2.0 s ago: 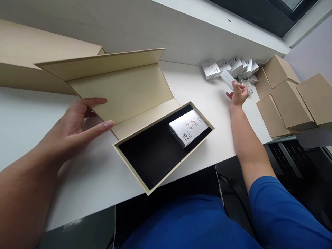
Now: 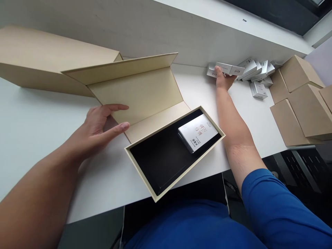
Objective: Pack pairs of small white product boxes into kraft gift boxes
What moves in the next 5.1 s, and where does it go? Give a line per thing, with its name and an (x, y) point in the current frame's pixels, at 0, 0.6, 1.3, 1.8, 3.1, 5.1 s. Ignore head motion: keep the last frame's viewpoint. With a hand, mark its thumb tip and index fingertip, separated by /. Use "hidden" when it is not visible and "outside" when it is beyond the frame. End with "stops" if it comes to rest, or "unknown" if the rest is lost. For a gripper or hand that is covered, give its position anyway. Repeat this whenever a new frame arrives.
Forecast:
small white product box: (230, 69) (250, 63) (154, 144) (130, 145) (128, 140) (170, 162)
small white product box: (212, 71) (209, 55) (98, 147) (89, 151) (165, 156) hidden
left hand: (128, 123)/(127, 109) (110, 113)/(87, 100) (137, 177)/(101, 126) (114, 194)/(92, 118) (135, 174)/(126, 121) (172, 179)/(161, 149)
right hand: (217, 67)/(226, 68) (229, 59)/(239, 52) (133, 191)/(122, 125) (111, 197)/(117, 101) (179, 184)/(166, 118) outside

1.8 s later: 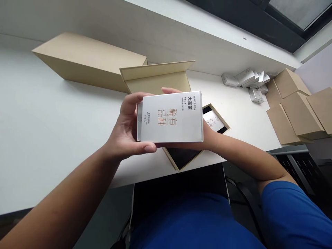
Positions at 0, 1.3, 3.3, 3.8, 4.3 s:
small white product box: (172, 118) (166, 117) (185, 141) stops
small white product box: (140, 122) (189, 133) hidden hidden hidden
left hand: (156, 154)/(151, 97) (165, 146)/(163, 105) (188, 157)/(179, 134) (186, 156)/(176, 132) (185, 155)/(176, 134)
right hand: (153, 156)/(157, 90) (199, 153)/(189, 106) outside/(271, 224) unknown

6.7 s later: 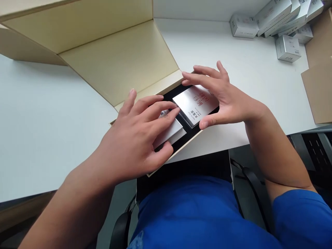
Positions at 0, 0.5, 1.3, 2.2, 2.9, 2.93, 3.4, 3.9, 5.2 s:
kraft gift box with hinged lid: (174, 124) (174, 124) (177, 123) (181, 127) (178, 129) (178, 130) (181, 125) (181, 114) (70, 103)
pair of small white product boxes: (196, 104) (196, 103) (200, 104) (200, 107) (201, 106) (201, 107) (202, 108) (202, 108) hidden
small white product box: (169, 130) (169, 128) (170, 130) (175, 142) (169, 149) (169, 149) (169, 149) (169, 149) hidden
left hand: (169, 140)/(181, 121) (181, 136)/(191, 103) (183, 136)/(178, 116) (191, 141)/(177, 118) (101, 113)/(57, 100) (101, 113)/(53, 101) (88, 82)/(73, 83) unknown
right hand: (195, 129)/(176, 80) (197, 135)/(181, 72) (265, 59)/(195, 78) (254, 59)/(198, 76) (243, 60)/(198, 83) (242, 60)/(198, 84) (244, 59)/(201, 77) (272, 53)/(229, 61) outside

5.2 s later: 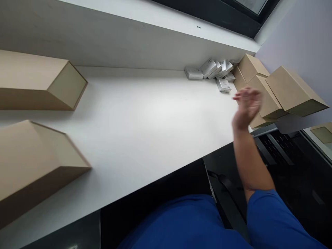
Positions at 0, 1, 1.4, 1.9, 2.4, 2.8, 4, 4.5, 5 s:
kraft gift box with hinged lid: (296, 91) (209, 115) (164, 120) (150, 125) (146, 127) (147, 128) hidden (150, 128) (151, 128)
small white product box: (224, 85) (224, 85) (224, 85) (224, 85) (224, 85) (223, 85) (181, 88) stops
small white product box: (193, 73) (193, 73) (193, 73) (193, 73) (193, 73) (193, 73) (190, 72) (189, 76) (188, 81)
right hand: (245, 91)/(246, 93) (220, 132)/(242, 106) (190, 148)/(197, 111) (184, 153)/(188, 104) (192, 131)/(191, 101) (216, 90)/(232, 88) (185, 76)/(191, 68) unknown

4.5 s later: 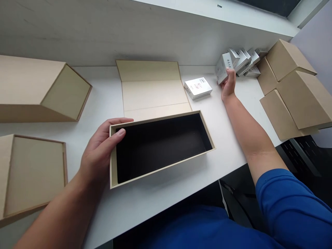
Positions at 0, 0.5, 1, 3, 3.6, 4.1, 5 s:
small white product box: (205, 72) (203, 79) (197, 81) (139, 157) stops
pair of small white product boxes: (237, 59) (237, 59) (237, 59) (237, 59) (230, 63) (242, 69) (189, 139)
left hand: (129, 129)/(133, 122) (130, 128)/(132, 123) (128, 130)/(133, 126) (129, 134)/(125, 116) (126, 125)/(124, 115) (124, 125)/(128, 117) (131, 134)/(135, 124)

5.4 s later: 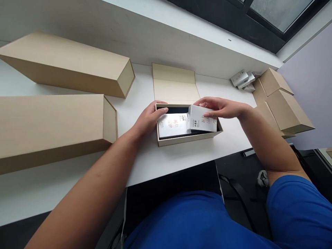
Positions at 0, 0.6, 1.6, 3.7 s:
kraft gift box with hinged lid: (188, 123) (185, 123) (186, 122) (194, 115)
pair of small white product boxes: (203, 119) (198, 123) (203, 127) (208, 122)
left hand: (168, 108)/(167, 106) (168, 108)/(167, 107) (168, 110)/(166, 107) (180, 130)/(168, 98)
right hand: (206, 115)/(194, 105) (191, 133)/(182, 115) (189, 125)/(191, 125) (242, 65)/(229, 57)

